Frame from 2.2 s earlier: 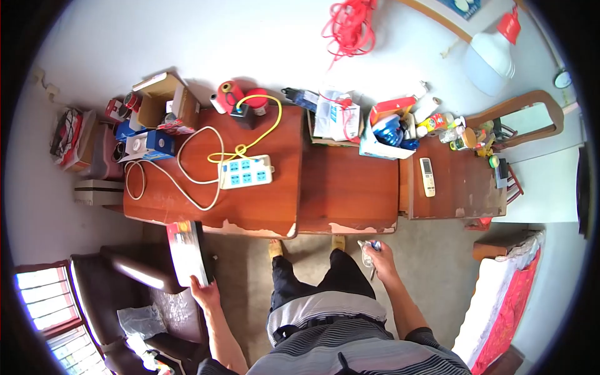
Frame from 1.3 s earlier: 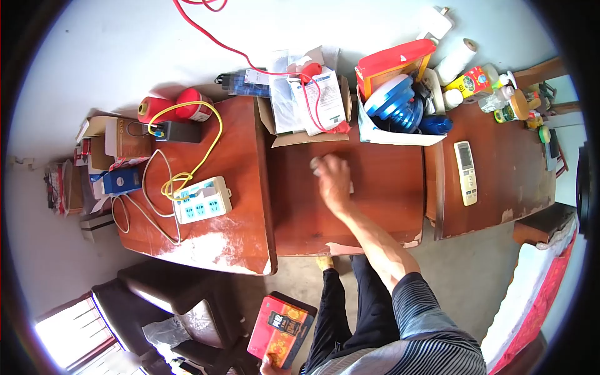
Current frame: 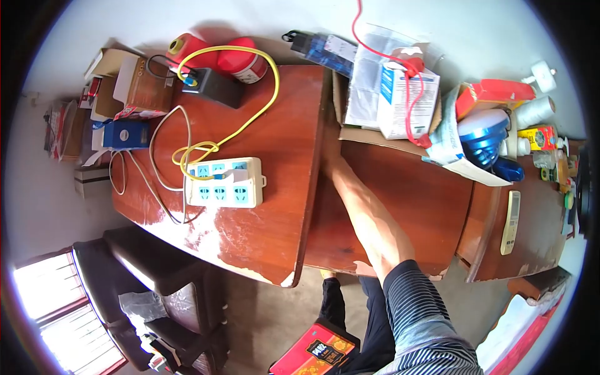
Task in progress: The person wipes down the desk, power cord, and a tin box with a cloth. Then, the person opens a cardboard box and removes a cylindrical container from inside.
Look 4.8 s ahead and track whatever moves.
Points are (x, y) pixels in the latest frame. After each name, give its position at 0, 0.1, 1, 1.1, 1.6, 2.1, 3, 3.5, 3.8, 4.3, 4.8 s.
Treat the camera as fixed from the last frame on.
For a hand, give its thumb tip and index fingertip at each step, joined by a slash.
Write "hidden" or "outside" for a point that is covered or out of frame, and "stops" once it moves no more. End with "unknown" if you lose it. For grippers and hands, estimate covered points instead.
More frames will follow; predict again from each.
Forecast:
red and black tin box: (316, 351) (311, 349) (298, 335) (282, 313) (227, 243) (229, 231) (233, 229) stops
white cloth with blue marks: hidden hidden hidden hidden (367, 195) (372, 203) (369, 211) (369, 211) (369, 211) (375, 204) (380, 206)
black cardboard box: hidden hidden hidden hidden hidden hidden hidden hidden hidden (330, 221) (332, 264)
left hand: outside/(297, 367) outside/(293, 366) (268, 357)/(280, 341) (255, 341)/(267, 321) (215, 281)/(221, 269) (210, 274)/(218, 267) (330, 231)/(316, 218) (292, 142)/(264, 133) (304, 161)/(275, 146) (337, 233)/(306, 223) (335, 285)/(295, 277)
right hand: (310, 124)/(314, 110) (306, 125)/(309, 113) (300, 173)/(295, 160) (311, 193)/(305, 179) (379, 207)/(374, 191) (379, 210)/(376, 201) (375, 214)/(371, 210) (375, 213)/(372, 211) (375, 213)/(372, 211) (384, 205)/(383, 200) (387, 205)/(382, 199)

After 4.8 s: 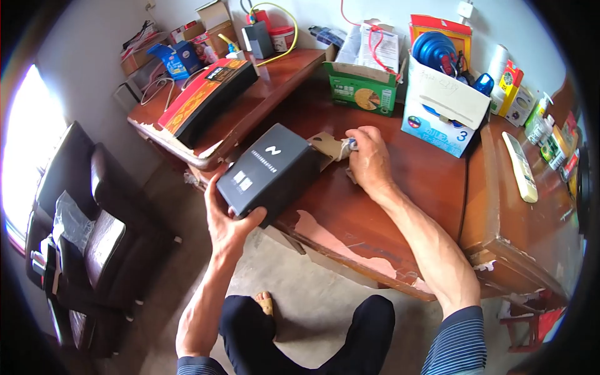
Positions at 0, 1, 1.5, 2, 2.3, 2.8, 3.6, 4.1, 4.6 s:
black cardboard box: (270, 173) (217, 258) (224, 271) (230, 279) stops
left hand: (260, 211)/(221, 173) (211, 289)/(208, 269) (222, 291)/(210, 281) (227, 298)/(215, 290) stops
right hand: (358, 151)/(351, 134) (349, 155)/(347, 138) (315, 99)/(316, 86) (247, 97)/(242, 88) (242, 119)/(237, 113) (270, 107)/(267, 97) (231, 89)/(229, 82) (218, 107)/(217, 102) (240, 148)/(238, 144)

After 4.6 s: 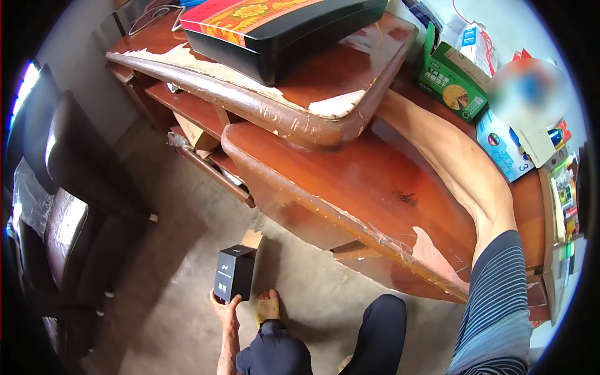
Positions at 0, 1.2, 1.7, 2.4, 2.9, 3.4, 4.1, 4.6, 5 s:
white cloth with blue marks: hidden hidden hidden (290, 163) (229, 136) (298, 127) (363, 123) (410, 241) (456, 246)
black cardboard box: (235, 273) (237, 272) (237, 273) (240, 270) (239, 272) (236, 269) (232, 276) (226, 271) (230, 284)
left hand: (240, 297)/(215, 286) (239, 298)/(217, 288) (242, 298)/(219, 288) (243, 297)/(220, 285) (243, 297)/(220, 286) (239, 298)/(219, 286) (235, 307)/(215, 290) (229, 316)/(203, 286) (235, 339)/(206, 291)
right hand: (311, 113)/(302, 105) (378, 48)/(376, 41) (329, 76)/(321, 70) (310, 198)/(298, 175) (247, 167)/(237, 151) (367, 106)/(357, 97) (345, 98)/(336, 97) (413, 268)/(431, 257) (440, 293)/(456, 279)

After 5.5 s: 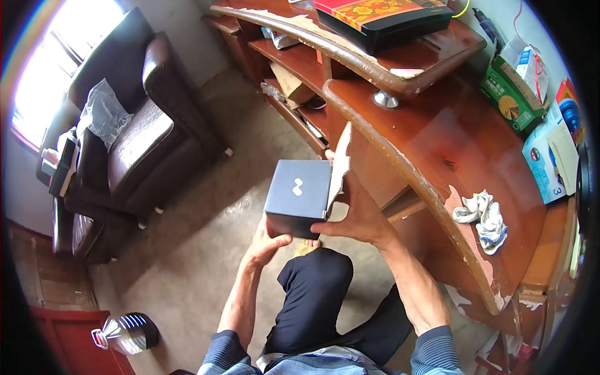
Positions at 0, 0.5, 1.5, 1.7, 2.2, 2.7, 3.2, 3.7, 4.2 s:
black cardboard box: (300, 198) (308, 206) (325, 217) (329, 219) (325, 227) (328, 227) (333, 226) (318, 205) (306, 174)
clear cylindrical container with lid: hidden hidden hidden (331, 218) (330, 230) (327, 224) (319, 215) (310, 204) (292, 173)
left hand: (288, 242)/(284, 201) (302, 229)/(293, 175) (305, 245)/(306, 228) (306, 253)/(302, 246) (309, 247)/(311, 230) (319, 256)/(309, 197) (320, 257)/(315, 190) (296, 222)/(305, 163) (277, 186)/(275, 134)
right hand: (313, 231)/(331, 154) (321, 234)/(327, 166) (337, 240)/(349, 194) (341, 239)/(358, 189) (342, 245)/(343, 200) (349, 252)/(356, 198) (351, 250)/(358, 203) (337, 235)/(344, 175) (325, 240)/(335, 131)

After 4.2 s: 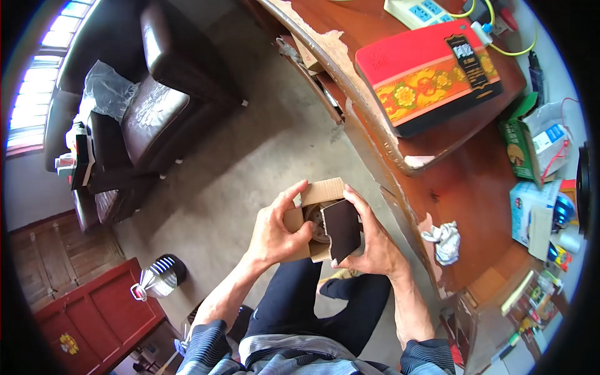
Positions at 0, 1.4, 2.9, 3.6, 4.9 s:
black cardboard box: (325, 225) (484, 277) (478, 208) (471, 214) (483, 219)
clear cylindrical container with lid: (317, 223) (489, 276) hidden hidden (527, 214)
left hand: (307, 226)/(305, 182) (438, 327)/(466, 255) (474, 224)/(482, 204) (469, 219)/(485, 192) (526, 238)/(523, 159)
right hand: (331, 267)/(349, 192) (528, 266)/(511, 238) (517, 194)/(501, 186) (500, 224)/(494, 222) (515, 233)/(509, 222)

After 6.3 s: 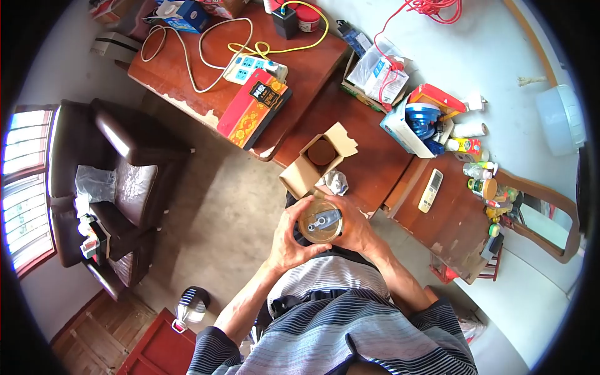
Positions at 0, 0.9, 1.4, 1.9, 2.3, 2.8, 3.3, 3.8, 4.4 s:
clear cylindrical container with lid: (321, 222) (324, 207) (304, 211) (302, 214) (303, 214) (318, 206) (310, 206) (304, 213) (307, 207)
left hand: (331, 250)/(308, 200) (323, 244)/(308, 201) (314, 249)/(297, 203) (313, 245)/(286, 191) (315, 251)/(286, 191) (305, 236)/(291, 189) (290, 217)/(293, 208) (279, 225)/(282, 218) (283, 230)/(283, 216)
right hand: (322, 238)/(326, 198) (319, 233)/(326, 184) (310, 236)/(316, 187) (327, 206)/(311, 188) (326, 204)/(310, 185) (343, 186)/(316, 180) (322, 234)/(303, 179) (312, 246)/(306, 182) (313, 245)/(306, 171)

